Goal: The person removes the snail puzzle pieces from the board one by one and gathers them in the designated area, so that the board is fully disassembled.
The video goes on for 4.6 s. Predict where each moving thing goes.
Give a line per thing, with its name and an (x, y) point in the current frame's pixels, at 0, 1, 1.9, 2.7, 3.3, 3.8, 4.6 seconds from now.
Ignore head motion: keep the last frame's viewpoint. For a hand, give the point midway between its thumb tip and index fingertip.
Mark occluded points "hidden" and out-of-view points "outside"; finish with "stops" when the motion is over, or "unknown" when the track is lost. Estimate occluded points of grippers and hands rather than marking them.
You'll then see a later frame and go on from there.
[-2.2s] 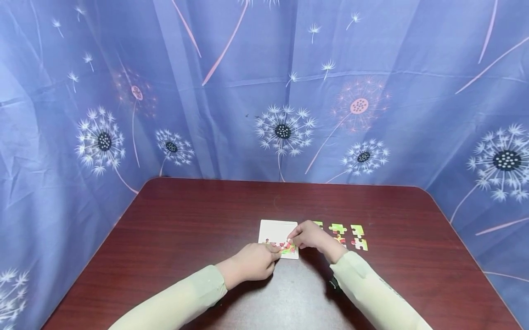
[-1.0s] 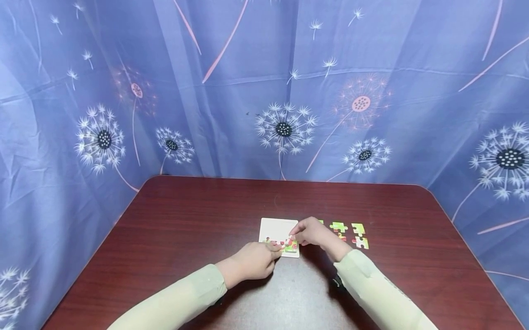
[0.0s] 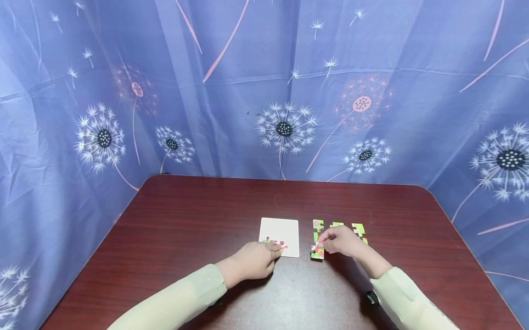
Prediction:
green and pink corner puzzle piece: (317, 252) (353, 260) (367, 263) stops
right hand: (322, 247) (356, 253) (368, 255) stops

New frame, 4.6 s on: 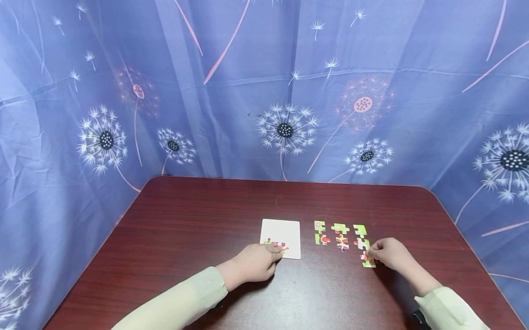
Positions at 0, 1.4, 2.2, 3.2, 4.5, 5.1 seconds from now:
left hand: (282, 258) (281, 257) (280, 255) (271, 254) stops
right hand: (373, 256) (370, 246) (328, 239) (294, 242) (288, 242) (287, 246)

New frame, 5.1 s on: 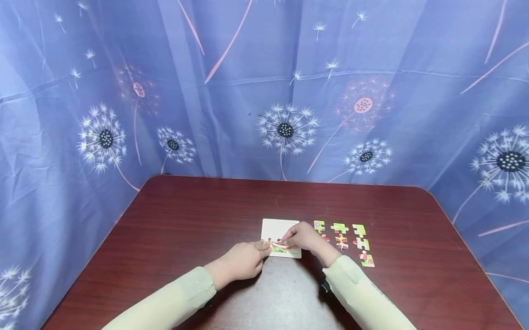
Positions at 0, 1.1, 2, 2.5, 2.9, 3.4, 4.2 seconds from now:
red, blue and green edge puzzle piece: (280, 247) (279, 246) (295, 243) (317, 244) (328, 248) (338, 256) (344, 259)
right hand: (287, 245) (286, 243) (300, 238) (323, 241) (335, 245) (346, 252) (351, 256)

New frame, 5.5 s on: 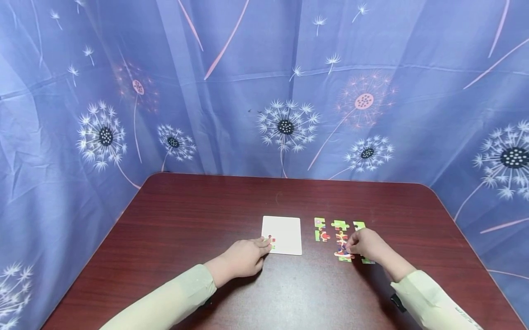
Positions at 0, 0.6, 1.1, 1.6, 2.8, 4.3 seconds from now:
right hand: (351, 250) (348, 244) (322, 231) (296, 233) (277, 241) (279, 237)

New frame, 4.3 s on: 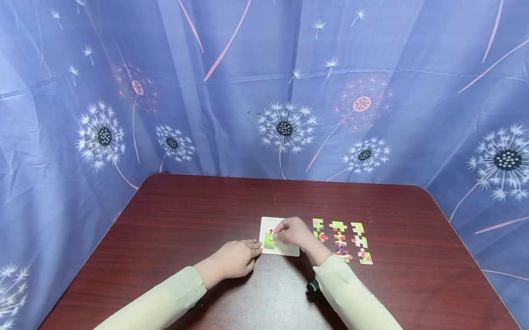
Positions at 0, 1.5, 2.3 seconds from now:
mostly green corner puzzle piece: (269, 240) (320, 250) (320, 251)
right hand: (278, 237) (328, 248) (328, 248)

